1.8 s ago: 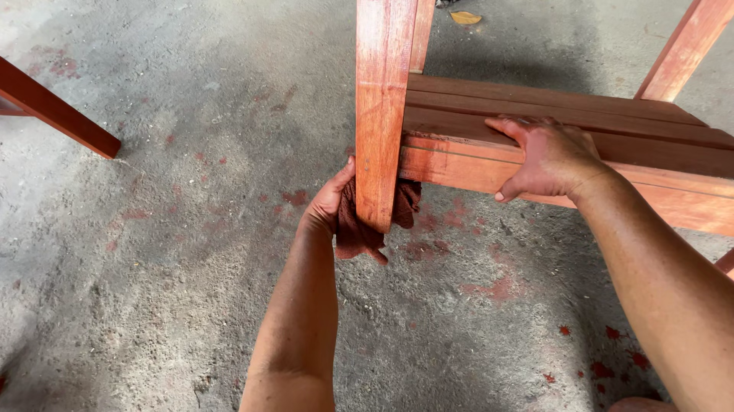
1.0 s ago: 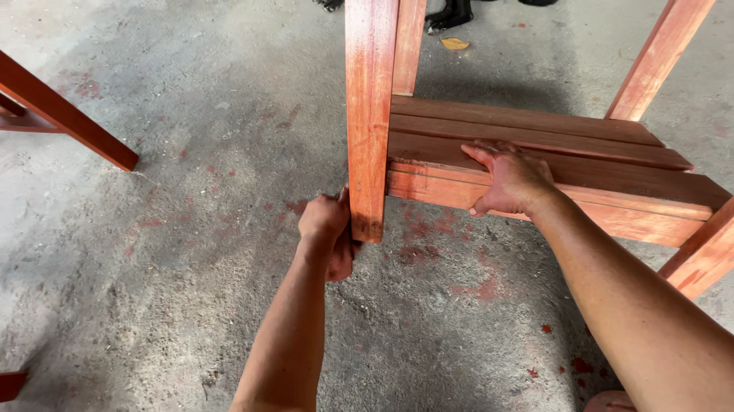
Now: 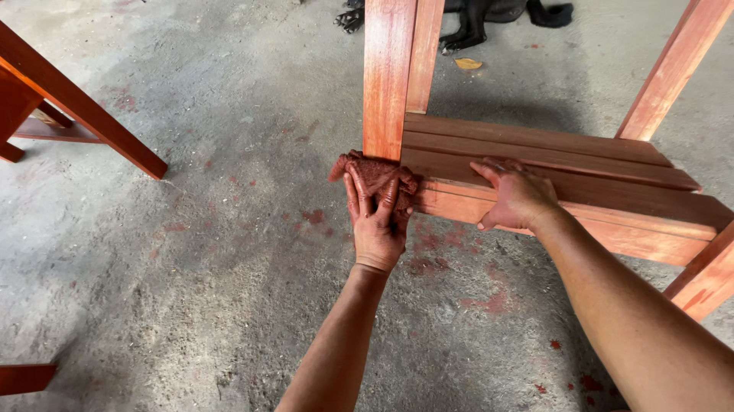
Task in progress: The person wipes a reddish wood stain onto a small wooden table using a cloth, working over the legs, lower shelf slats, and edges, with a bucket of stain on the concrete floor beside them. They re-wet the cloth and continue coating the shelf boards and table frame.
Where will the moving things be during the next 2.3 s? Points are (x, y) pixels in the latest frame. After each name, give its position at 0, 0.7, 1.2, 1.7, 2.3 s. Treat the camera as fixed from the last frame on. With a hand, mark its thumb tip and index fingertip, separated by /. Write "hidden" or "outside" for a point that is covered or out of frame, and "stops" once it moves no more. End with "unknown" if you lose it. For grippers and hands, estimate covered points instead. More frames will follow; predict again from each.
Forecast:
red-stained cloth: (376, 181) (371, 88) (371, 48) (371, 4) outside
left hand: (409, 207)/(397, 177) (408, 136)/(419, 73) unknown
right hand: (483, 231)/(474, 161) (472, 252)/(465, 178) (470, 266)/(464, 196) (467, 263)/(464, 194) (475, 260)/(482, 192)

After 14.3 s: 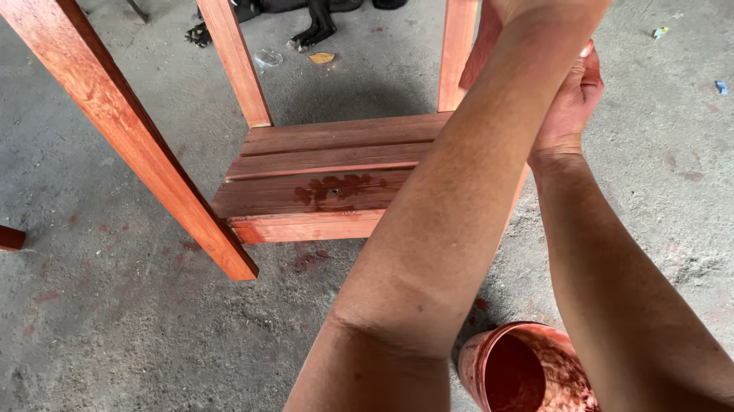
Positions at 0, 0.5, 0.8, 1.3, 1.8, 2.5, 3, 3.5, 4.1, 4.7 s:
red-stained cloth: hidden hidden hidden (498, 123) (489, 171) (473, 184) (458, 192) (325, 204) (352, 208) (263, 219)
right hand: (588, 46)/(557, 39) (565, 64)/(559, 61) (586, 48)/(555, 42) (583, 44)/(559, 55) (556, 60)/(556, 47) (534, 116)/(544, 105) (534, 109)/(544, 101) (548, 101)/(556, 97) (556, 98)/(565, 94) (564, 95)/(572, 93)

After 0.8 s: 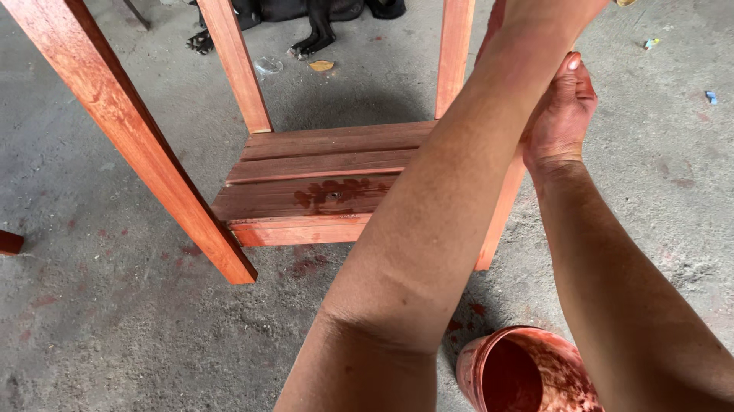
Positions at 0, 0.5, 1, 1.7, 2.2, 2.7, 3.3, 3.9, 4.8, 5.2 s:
red-stained cloth: hidden (492, 129) (484, 176) (468, 189) (454, 196) (324, 207) (350, 212) (262, 222) (445, 226) (451, 222)
right hand: (575, 57)/(546, 52) (572, 54)/(550, 64) (547, 69)/(547, 57) (527, 123)/(536, 112) (527, 116)/(536, 108) (540, 108)/(548, 105) (548, 105)/(556, 101) (556, 103)/(563, 100) (530, 112)/(540, 104) (538, 110)/(546, 103)

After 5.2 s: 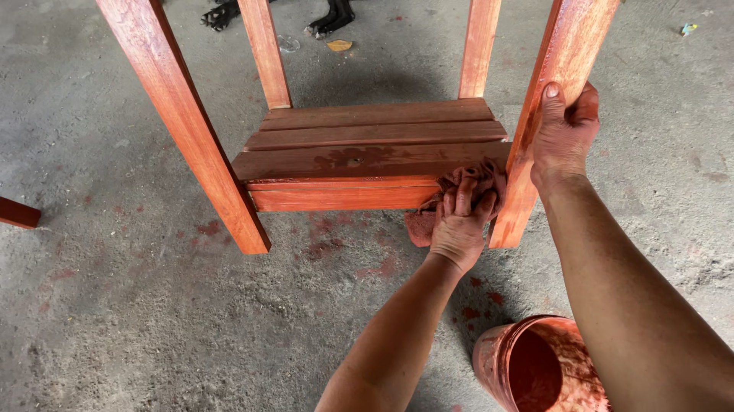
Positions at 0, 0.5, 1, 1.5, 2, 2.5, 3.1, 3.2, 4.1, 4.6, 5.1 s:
red-stained cloth: (461, 197) (419, 203) (372, 197) (463, 188) (459, 194) (466, 213) (502, 195) (501, 200) (478, 252) stops
left hand: (478, 223)/(493, 194) (409, 222)/(455, 202) (372, 229)/(383, 192) (490, 215)/(501, 180) (479, 220)/(492, 203) (469, 244)/(483, 206) (519, 220)/(505, 189) (518, 227)/(501, 196) (487, 218)/(491, 213) (487, 217)/(492, 206) (493, 212)/(500, 212)

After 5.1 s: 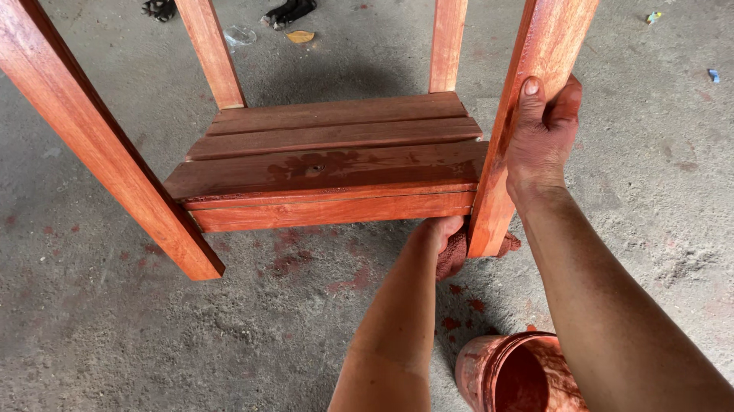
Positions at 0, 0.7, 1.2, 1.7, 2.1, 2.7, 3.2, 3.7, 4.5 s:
red-stained cloth: (456, 252) (452, 253) (476, 236) (469, 216) (469, 249) (482, 215) (516, 169) (535, 184) (550, 240)
left hand: (469, 212)/(476, 211) (456, 216)/(461, 212) (482, 259)/(489, 228) (500, 243)/(530, 220) (486, 280)/(504, 265) (519, 236)/(533, 218) (571, 201)/(584, 177) (593, 223)/(618, 199) (587, 307)/(620, 251)
right hand: (534, 80)/(545, 70) (528, 78)/(538, 67) (539, 77)/(545, 71) (537, 70)/(546, 64) (538, 81)/(545, 72) (531, 121)/(540, 122) (674, 56)/(615, 88) (725, 115)/(616, 158) (636, 227)/(581, 224)

